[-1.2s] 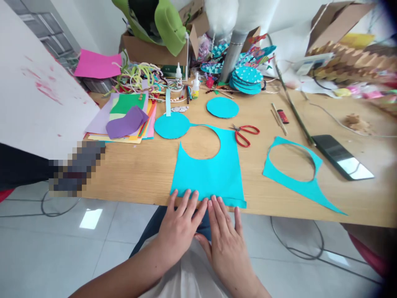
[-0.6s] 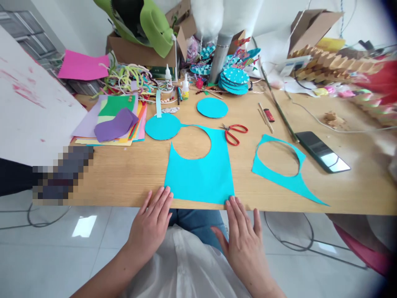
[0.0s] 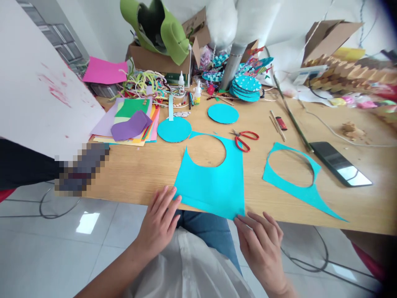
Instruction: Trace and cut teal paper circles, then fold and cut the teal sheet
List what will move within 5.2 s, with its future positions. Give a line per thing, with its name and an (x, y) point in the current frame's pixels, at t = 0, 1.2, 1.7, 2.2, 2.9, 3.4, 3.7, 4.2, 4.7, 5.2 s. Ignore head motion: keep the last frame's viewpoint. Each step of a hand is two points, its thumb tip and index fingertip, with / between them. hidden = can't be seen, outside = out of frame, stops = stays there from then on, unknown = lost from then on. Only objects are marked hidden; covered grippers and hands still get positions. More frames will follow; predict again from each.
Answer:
teal paper sheet with circular cutout and wide solid end: (211, 179) (236, 170) (241, 63) (202, 179) stops
left hand: (175, 214)/(182, 200) (185, 179)/(171, 188) (137, 98)/(158, 66) (166, 201)/(181, 193) (173, 210)/(184, 207) (174, 209)/(180, 209) (173, 207)/(180, 208) (170, 199)/(169, 206) (171, 191)/(165, 198) (165, 183)/(167, 191)
right hand: (243, 226)/(236, 223) (235, 118)/(217, 117) unknown

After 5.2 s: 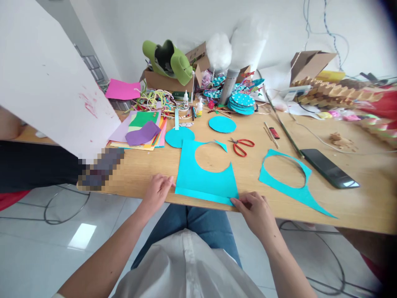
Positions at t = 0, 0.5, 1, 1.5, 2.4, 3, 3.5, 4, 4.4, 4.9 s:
left hand: (173, 179)/(174, 188) (178, 187)/(173, 195) (176, 190)/(174, 197) (178, 191)/(172, 198) (179, 191)/(173, 198) (179, 192)/(172, 198) (178, 191)/(174, 196) (177, 188)/(175, 193) (177, 187)/(174, 193) (177, 184)/(175, 190)

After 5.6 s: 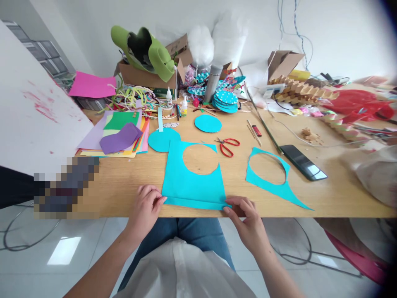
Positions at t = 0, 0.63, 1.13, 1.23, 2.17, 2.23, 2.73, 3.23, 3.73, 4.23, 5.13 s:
right hand: (226, 207)/(224, 206) (225, 215)/(224, 218) (223, 210)/(226, 216) (223, 210)/(226, 217) (221, 203)/(236, 216) (221, 203)/(236, 216) (221, 203)/(235, 216) (222, 203)/(228, 215) (223, 205)/(229, 215) (222, 210)/(228, 214) (222, 211)/(228, 214)

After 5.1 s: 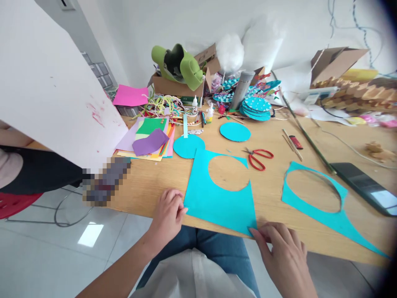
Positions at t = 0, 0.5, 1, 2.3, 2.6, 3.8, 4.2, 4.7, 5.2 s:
teal paper sheet with circular cutout and wide solid end: (220, 196) (221, 195) (221, 195) (219, 195) (220, 196) (219, 203) (223, 160) (217, 197) (217, 202)
left hand: (182, 206)/(182, 214) (188, 214)/(201, 210) (205, 241)/(215, 216) (212, 242)/(225, 221) (215, 247)/(226, 222) (224, 231)/(223, 225) (234, 181)/(225, 181) (189, 221)/(188, 207) (198, 228)/(204, 224)
right hand: (252, 233)/(259, 238) (253, 230)/(260, 239) (255, 230)/(261, 240) (228, 255)/(244, 227) (219, 261)/(237, 225) (263, 251)/(245, 237) (244, 221)/(252, 210) (242, 232)/(229, 223) (241, 240)/(234, 233)

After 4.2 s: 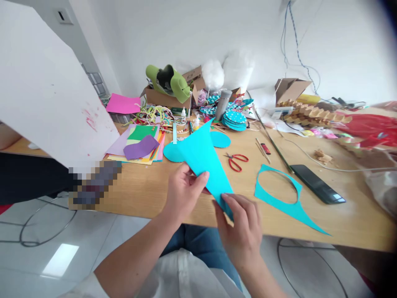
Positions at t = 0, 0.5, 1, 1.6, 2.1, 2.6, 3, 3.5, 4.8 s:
teal paper sheet with circular cutout and wide solid end: (203, 157) (201, 193) (202, 198) (202, 197) (201, 197) (201, 197) (201, 199) stops
left hand: (210, 171)/(205, 173) (177, 215)/(176, 202) (185, 222)/(190, 218) (173, 212)/(179, 211) (174, 203)/(175, 208) (173, 209)/(173, 209) (170, 211)/(173, 216) (171, 205)/(165, 211) (172, 205)/(166, 210)
right hand: (220, 206)/(223, 194) (222, 221)/(211, 214) (222, 229)/(215, 223) (220, 219)/(218, 223) (218, 214)/(222, 221) (219, 215)/(223, 221) (227, 232)/(219, 222) (224, 219)/(226, 225) (223, 220)/(233, 231)

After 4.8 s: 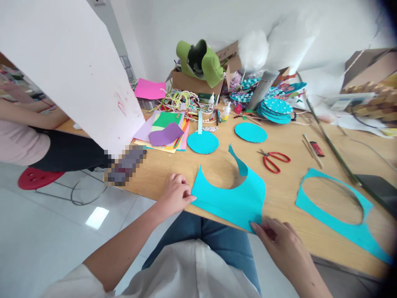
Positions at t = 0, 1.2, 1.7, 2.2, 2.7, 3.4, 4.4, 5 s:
left hand: (194, 198)/(188, 201) (191, 195)/(186, 200) (192, 195)/(187, 199) (192, 196)/(187, 200) (191, 196)/(187, 200) (192, 195)/(188, 201) (208, 233)/(214, 208) (206, 233)/(230, 217)

